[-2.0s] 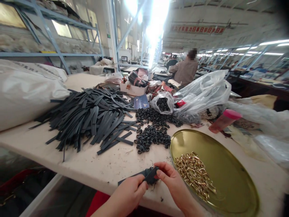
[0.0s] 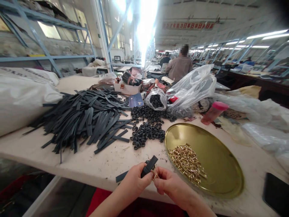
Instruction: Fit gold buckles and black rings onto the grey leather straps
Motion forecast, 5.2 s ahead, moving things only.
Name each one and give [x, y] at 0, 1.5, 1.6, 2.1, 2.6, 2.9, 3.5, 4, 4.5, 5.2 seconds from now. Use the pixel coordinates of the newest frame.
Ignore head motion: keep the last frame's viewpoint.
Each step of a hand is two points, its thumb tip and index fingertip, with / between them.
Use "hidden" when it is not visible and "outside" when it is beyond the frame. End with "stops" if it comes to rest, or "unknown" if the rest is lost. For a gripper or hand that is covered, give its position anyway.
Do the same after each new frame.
grey leather strap: [148, 169] [142, 186] [142, 186] [147, 185] [147, 203] [142, 198] [137, 160] [136, 164] [139, 178] [135, 180]
gold buckle: [155, 175] [148, 179] [148, 179] [146, 181] [147, 200] [142, 192] hidden hidden hidden [139, 177]
small black ring: hidden hidden hidden hidden hidden hidden [153, 139] [151, 148] [145, 176] [144, 181]
left hand: [152, 174]/[151, 177] [147, 186]/[149, 190] [148, 185]/[149, 190] [149, 187]/[148, 192] [149, 206]/[146, 211] [148, 201]/[141, 198] [140, 162]/[140, 167] [139, 164]/[138, 171] [144, 179]/[146, 188] [140, 180]/[138, 175]
right hand: [153, 179]/[155, 181] [149, 177]/[148, 180] [150, 175]/[148, 179] [152, 174]/[151, 183] [149, 197]/[153, 197] [145, 194]/[146, 195] [154, 140]/[152, 142] [149, 148]/[150, 152] [145, 173]/[146, 172] [143, 174]/[140, 177]

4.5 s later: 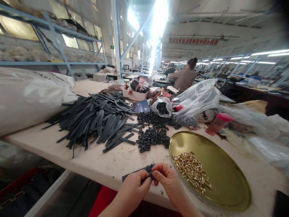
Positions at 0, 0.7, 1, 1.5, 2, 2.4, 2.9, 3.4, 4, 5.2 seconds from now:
grey leather strap: [148, 175] [143, 179] [143, 178] [151, 181] [151, 192] [153, 204] [144, 167] [135, 166] stops
grey leather strap: [126, 141] [126, 141] [126, 141] [126, 141] [126, 141] [126, 141] [126, 141] [127, 141] [135, 151] [149, 174]
gold buckle: hidden [146, 177] [150, 176] [160, 179] [162, 188] [164, 205] hidden hidden [152, 161] [152, 161]
small black ring: [152, 175] [151, 182] [150, 182] hidden hidden hidden hidden [148, 161] stops
small black ring: hidden hidden hidden hidden hidden hidden hidden hidden [150, 148] [155, 168]
left hand: [151, 177]/[153, 186] [147, 178]/[145, 174] [148, 177]/[146, 177] [151, 182]/[152, 178] [152, 194]/[154, 187] [155, 207]/outside [144, 166]/[143, 169] [125, 140]/[128, 140] [136, 138]/[136, 139] unknown
right hand: [153, 171]/[154, 171] [151, 172]/[148, 176] [151, 171]/[152, 177] [152, 174]/[152, 178] [156, 181]/[154, 187] [157, 199]/[154, 203] [149, 159]/[148, 164] [148, 155]/[147, 158] [149, 149]/[149, 151] [158, 165]/[157, 165]

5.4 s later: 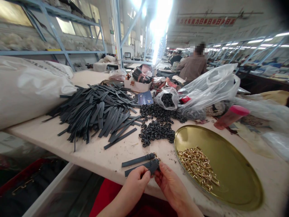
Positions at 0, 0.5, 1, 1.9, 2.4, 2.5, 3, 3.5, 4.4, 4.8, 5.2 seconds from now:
grey leather strap: [150, 169] [144, 187] [148, 178] [160, 182] [159, 165] [161, 166] [156, 168] [153, 188] [153, 178] [154, 179] [155, 186]
gold buckle: hidden hidden hidden hidden [184, 152] [184, 152] [166, 180] [164, 179] [154, 179] [154, 181] [153, 189]
small black ring: [158, 165] [157, 165] [159, 173] hidden hidden hidden hidden hidden hidden hidden hidden
left hand: [150, 172]/[150, 179] [149, 171]/[153, 174] [151, 178]/[152, 186] [159, 189]/[158, 175] [161, 166]/[160, 175] [161, 166]/[162, 174] [159, 176]/[162, 179] [153, 188]/[152, 200] [153, 182]/[153, 191] [153, 181]/[154, 190] [154, 191]/[153, 199]
right hand: [160, 163]/[157, 163] [159, 166]/[158, 162] [161, 175]/[161, 174] [160, 191]/[159, 180] [187, 153]/[188, 155] [186, 154]/[187, 157] [163, 194]/[156, 172] [167, 181]/[165, 175] [157, 177]/[153, 180] [158, 175]/[155, 178] [155, 187]/[154, 188]

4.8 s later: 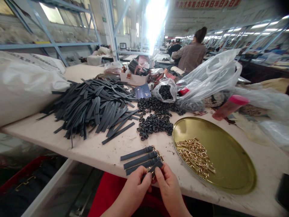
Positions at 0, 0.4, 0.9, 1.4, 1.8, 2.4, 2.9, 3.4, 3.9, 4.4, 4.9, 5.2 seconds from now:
grey leather strap: [151, 171] [152, 177] [153, 189] [147, 166] [146, 147] [148, 160] [150, 170] [149, 169] [147, 167] [146, 164] [141, 177] [143, 190]
gold buckle: [151, 173] [150, 179] [150, 185] [148, 163] [142, 149] hidden hidden hidden [146, 168] [147, 164] [149, 173] [156, 184]
small black ring: hidden hidden hidden hidden [156, 130] [154, 156] [154, 166] [154, 165] [153, 166] [153, 165] [153, 178] [155, 191]
left hand: [150, 173]/[151, 181] [151, 182]/[151, 190] [152, 191]/[151, 199] [151, 170]/[150, 167] [147, 147]/[147, 152] [151, 160]/[150, 167] [152, 171]/[151, 179] [151, 175]/[153, 173] [146, 169]/[148, 163] [146, 167]/[148, 159] [146, 176]/[145, 173] [152, 190]/[150, 188]
right hand: [155, 167]/[152, 170] [152, 179]/[152, 179] [154, 191]/[155, 194] [152, 167]/[152, 171] [159, 130]/[154, 129] [158, 153]/[153, 155] [158, 166]/[152, 163] [156, 168]/[153, 156] [159, 162]/[154, 154] [153, 158]/[148, 160] [152, 175]/[147, 176] [157, 196]/[150, 192]

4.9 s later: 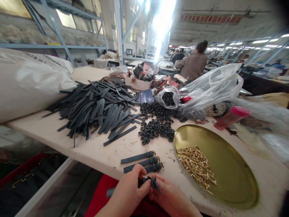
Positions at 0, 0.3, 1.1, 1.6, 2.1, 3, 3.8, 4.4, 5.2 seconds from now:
grey leather strap: [142, 181] [144, 193] [153, 194] [150, 187] [149, 195] [151, 188] [138, 157] stops
grey leather strap: [120, 136] [120, 136] [120, 136] [120, 136] [120, 136] [120, 136] [130, 132] [146, 175] [151, 176]
gold buckle: [149, 178] [157, 189] [167, 192] [161, 185] [158, 195] [162, 193] [156, 153] stops
small black ring: [154, 183] [155, 195] hidden hidden hidden hidden [152, 154] stops
small black ring: hidden hidden hidden hidden hidden hidden [155, 137] [163, 151] [161, 171]
left hand: [147, 181]/[146, 178] [152, 195]/[150, 194] [157, 207]/[160, 194] [152, 192]/[152, 199] [147, 197]/[145, 212] [155, 194]/[157, 205] [131, 132]/[131, 134] [150, 167]/[146, 166] [151, 181]/[150, 183]
right hand: [154, 180]/[148, 180] [158, 202]/[151, 197] [157, 191]/[156, 193] [154, 180]/[153, 182] [152, 191]/[151, 195] [156, 189]/[150, 189] [155, 138]/[153, 137] [161, 151]/[163, 154] [163, 172]/[162, 168]

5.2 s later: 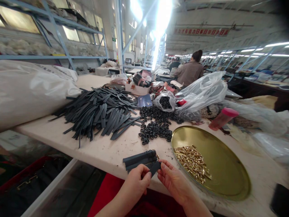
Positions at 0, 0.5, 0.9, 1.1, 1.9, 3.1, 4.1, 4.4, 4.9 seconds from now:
grey leather strap: [151, 169] [154, 177] [153, 174] [151, 175] [150, 187] [161, 157] [156, 176] [155, 176] [156, 172]
gold buckle: hidden hidden hidden hidden hidden [176, 142] [161, 170] [158, 173] [152, 175]
small black ring: [159, 165] [156, 176] [155, 175] [154, 173] [157, 175] hidden hidden hidden hidden
left hand: [151, 173]/[151, 175] [153, 179]/[153, 185] [152, 177]/[156, 184] [153, 176]/[157, 182] [157, 185]/[164, 179] [161, 159]/[161, 165] [155, 179]/[158, 187] [155, 180]/[159, 186] [156, 177]/[152, 182]
right hand: [161, 164]/[160, 162] [157, 172]/[158, 174] [156, 174]/[156, 174] [155, 172]/[155, 173] [159, 166]/[159, 173] [178, 143]/[175, 145] [164, 168]/[160, 165] [159, 171]/[155, 166] [156, 171]/[154, 176]

